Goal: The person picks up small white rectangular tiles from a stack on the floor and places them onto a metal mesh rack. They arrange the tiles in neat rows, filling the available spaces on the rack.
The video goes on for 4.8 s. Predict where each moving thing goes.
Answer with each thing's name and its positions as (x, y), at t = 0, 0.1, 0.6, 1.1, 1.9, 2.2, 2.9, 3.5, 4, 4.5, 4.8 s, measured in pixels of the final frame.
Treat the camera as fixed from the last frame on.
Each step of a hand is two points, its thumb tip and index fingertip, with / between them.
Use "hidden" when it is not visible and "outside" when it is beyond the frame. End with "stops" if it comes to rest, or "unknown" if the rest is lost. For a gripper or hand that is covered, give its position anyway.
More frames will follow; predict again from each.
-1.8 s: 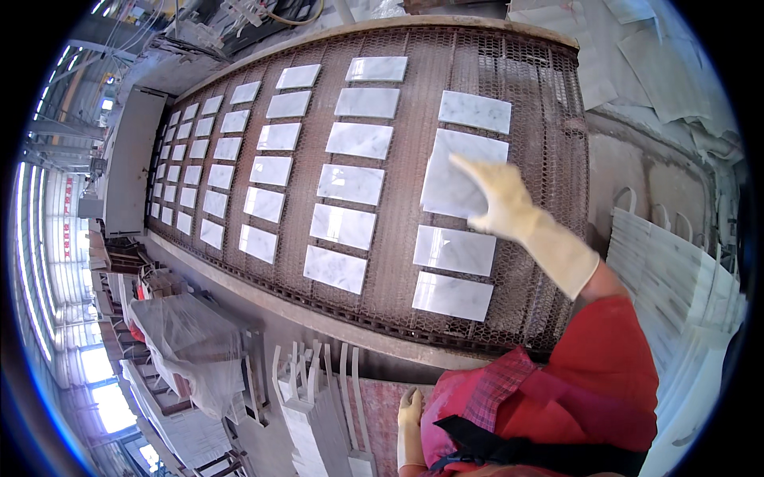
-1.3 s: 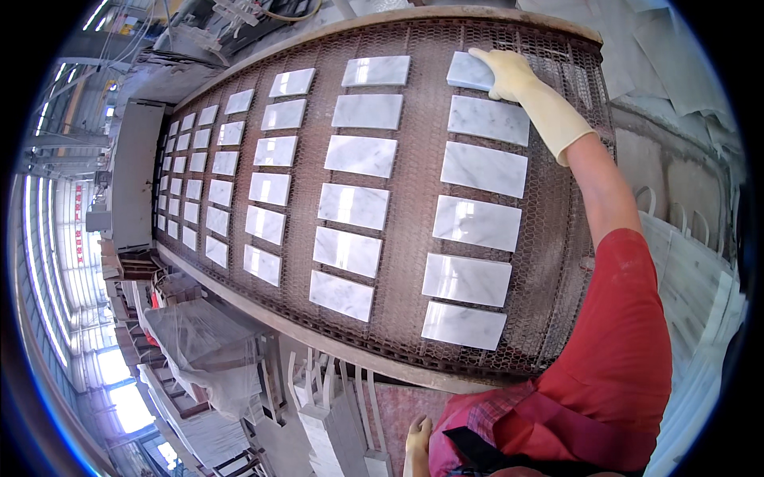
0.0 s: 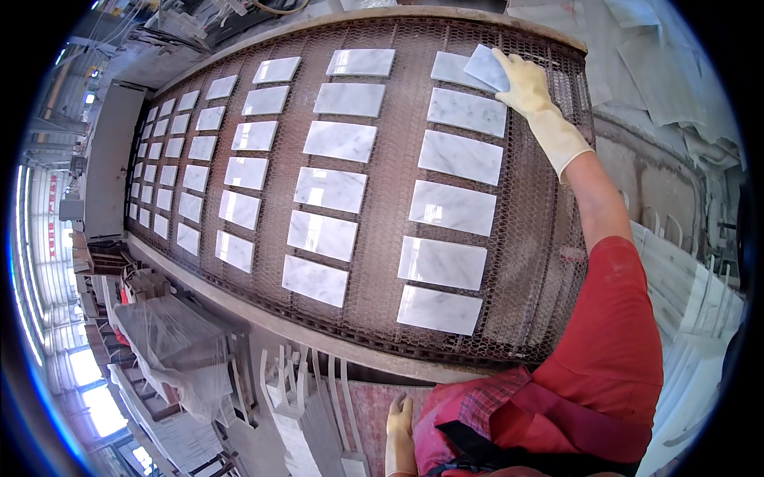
white marble tile: (489, 68) (489, 67) (512, 97) (557, 273) (547, 286) (439, 236) (479, 215) (543, 249) (549, 255) stops
left hand: (410, 397)/(403, 393) (411, 398)/(405, 393) (413, 394)/(408, 389) (408, 379)/(403, 372) (414, 384)/(410, 378) (410, 387)/(406, 381) (418, 397)/(415, 392) (406, 382)/(402, 377) (421, 389)/(417, 385) (431, 393)/(428, 390) (424, 386)/(419, 382)
right hand: (501, 94)/(494, 50) (501, 93)/(496, 49) (485, 121)/(489, 79) (556, 301)/(558, 254) (531, 310)/(518, 281) (456, 262)/(435, 221) (501, 243)/(475, 196) (558, 271)/(544, 233) (464, 303)/(448, 267) (448, 299)/(427, 267) (444, 301)/(424, 267)

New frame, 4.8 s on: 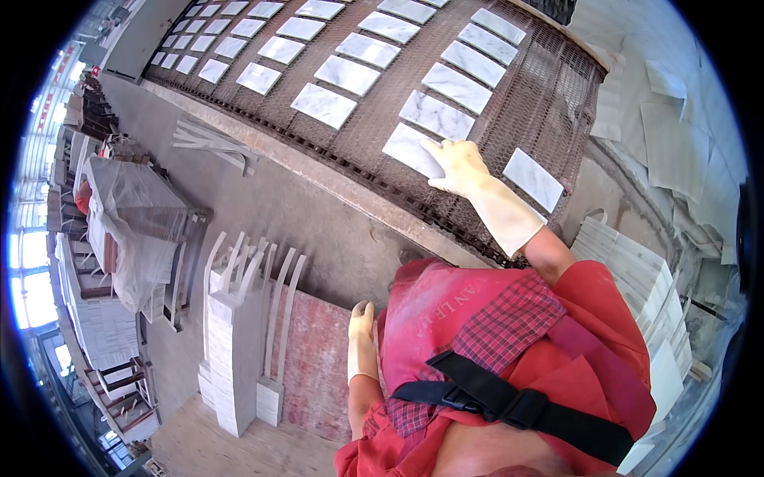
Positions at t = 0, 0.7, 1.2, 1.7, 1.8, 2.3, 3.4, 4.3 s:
left hand: (369, 303)/(364, 300) (370, 306)/(364, 304) (373, 309)/(369, 307) (378, 312)/(374, 311) (379, 309)/(375, 309) (383, 304)/(379, 305) (370, 344)/(377, 348) (353, 371)/(359, 368)
right hand: (431, 182)/(426, 141) (437, 141)/(437, 111) (442, 136)/(442, 105) (436, 147)/(434, 116) (432, 166)/(427, 133) (427, 173)/(419, 130) (298, 196)/(275, 180) (242, 368)/(232, 371)

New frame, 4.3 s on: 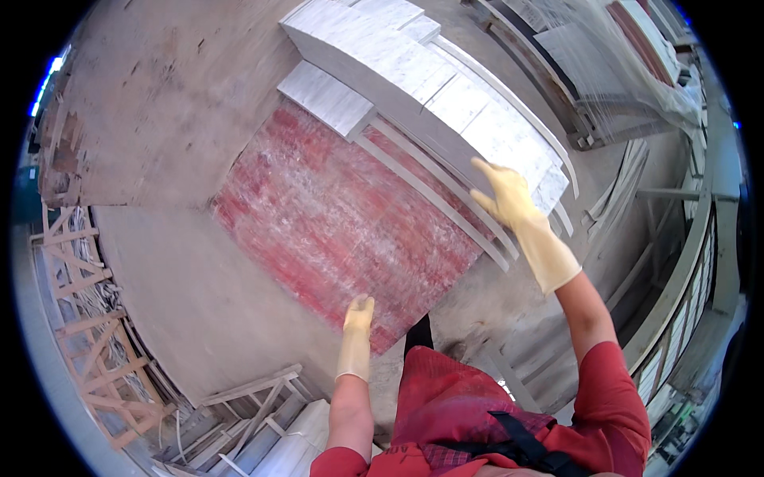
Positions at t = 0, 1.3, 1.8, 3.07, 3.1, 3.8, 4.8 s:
stack of white marble tiles: (349, 116) (363, 115) (363, 115) (439, 314) (445, 320) (587, 449) outside
left hand: (371, 297)/(366, 294) (362, 138)/(348, 120) (368, 135)/(353, 108) (444, 316)/(424, 287) (448, 320)/(428, 289) (569, 434)/(575, 401) (572, 454)/(567, 444)
right hand: (476, 189)/(475, 158) (426, 111)/(418, 80) (425, 111)/(417, 81) (461, 276)/(455, 256) (468, 291)/(457, 272) (587, 455)/(593, 436) outside

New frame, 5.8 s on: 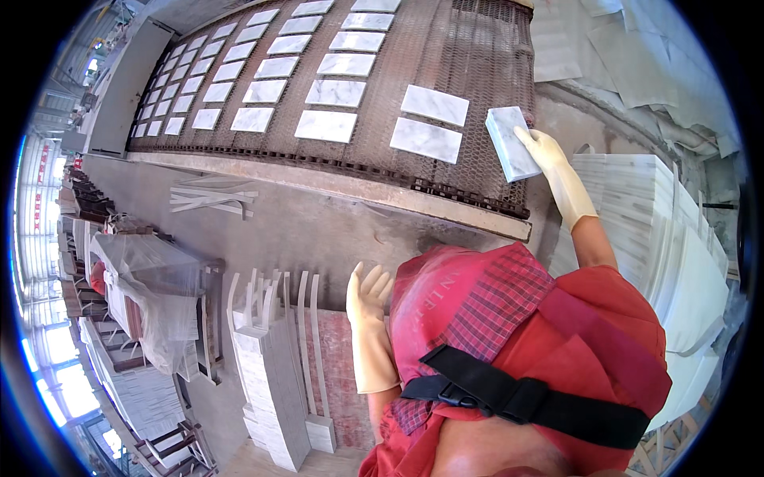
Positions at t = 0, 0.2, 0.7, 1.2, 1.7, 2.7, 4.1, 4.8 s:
stack of white marble tiles: (513, 143) (512, 142) (506, 143) (518, 137) (445, 69) (429, 60) (446, 33) (446, 33)
left hand: (351, 273)/(358, 263) (353, 278)/(362, 268) (346, 241)/(353, 237) (314, 194)/(308, 206) (321, 192)/(310, 208) (326, 195)/(314, 213) (333, 193)/(317, 216) (332, 189)/(317, 212)
right hand: (514, 131)/(522, 134) (498, 131)/(522, 111) (497, 147)/(518, 106) (509, 144)/(524, 100) (448, 91)/(432, 48) (437, 80)/(416, 43) (451, 37)/(445, 14) (485, 174)/(495, 132)

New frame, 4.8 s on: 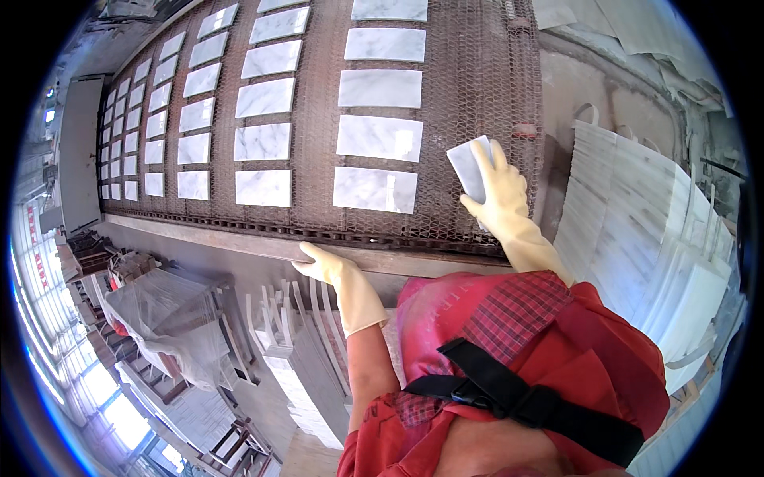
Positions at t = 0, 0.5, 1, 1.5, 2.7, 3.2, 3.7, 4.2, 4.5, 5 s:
white marble tile: (475, 173) (441, 40) outside outside stops
small stack of white marble tiles: hidden (482, 185) (482, 185) (482, 185) (465, 162) (480, 177) (484, 202) (486, 160) (483, 154) (489, 119)
left hand: (300, 243)/(293, 260) (306, 247)/(299, 264) (310, 255)/(301, 267) (311, 251)/(304, 265) (319, 229)/(307, 249) (317, 232)/(306, 252) (317, 235)/(305, 255) (321, 237)/(308, 257) stops
right hand: (467, 202)/(475, 144) (455, 73)/(439, 15) outside (435, 2)/outside (465, 187)/(480, 126) (494, 204)/(473, 143) (505, 219)/(467, 176) (504, 186)/(473, 134) (500, 176)/(467, 131) (501, 146)/(475, 95)

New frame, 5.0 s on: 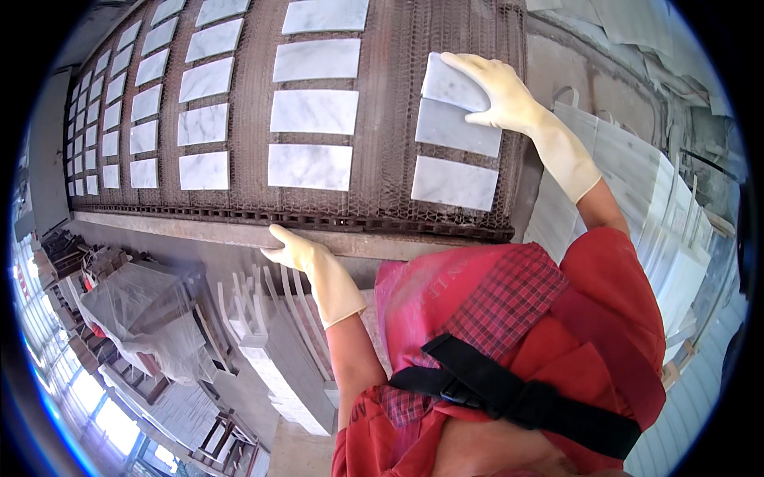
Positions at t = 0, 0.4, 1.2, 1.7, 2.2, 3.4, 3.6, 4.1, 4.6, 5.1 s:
small stack of white marble tiles: (456, 83) (454, 72) (459, 29) (458, 33) (458, 33) (458, 33) (458, 33) (458, 33) (458, 33) hidden
left hand: (271, 224)/(263, 247) (273, 228)/(266, 249) (278, 234)/(270, 253) (281, 237)/(272, 251) (283, 239)/(274, 255) (309, 255)/(297, 254) (333, 286)/(325, 284) (359, 329)/(362, 325) (375, 335)/(377, 330) (391, 337)/(397, 332)
right hand: (470, 115)/(441, 58) (470, 103)/(438, 51) (469, 54)/(442, 11) outside outside (454, 181)/(439, 151) (450, 184)/(430, 149) (433, 169)/(415, 129) (439, 149)/(419, 118) (354, 125)/(355, 103)

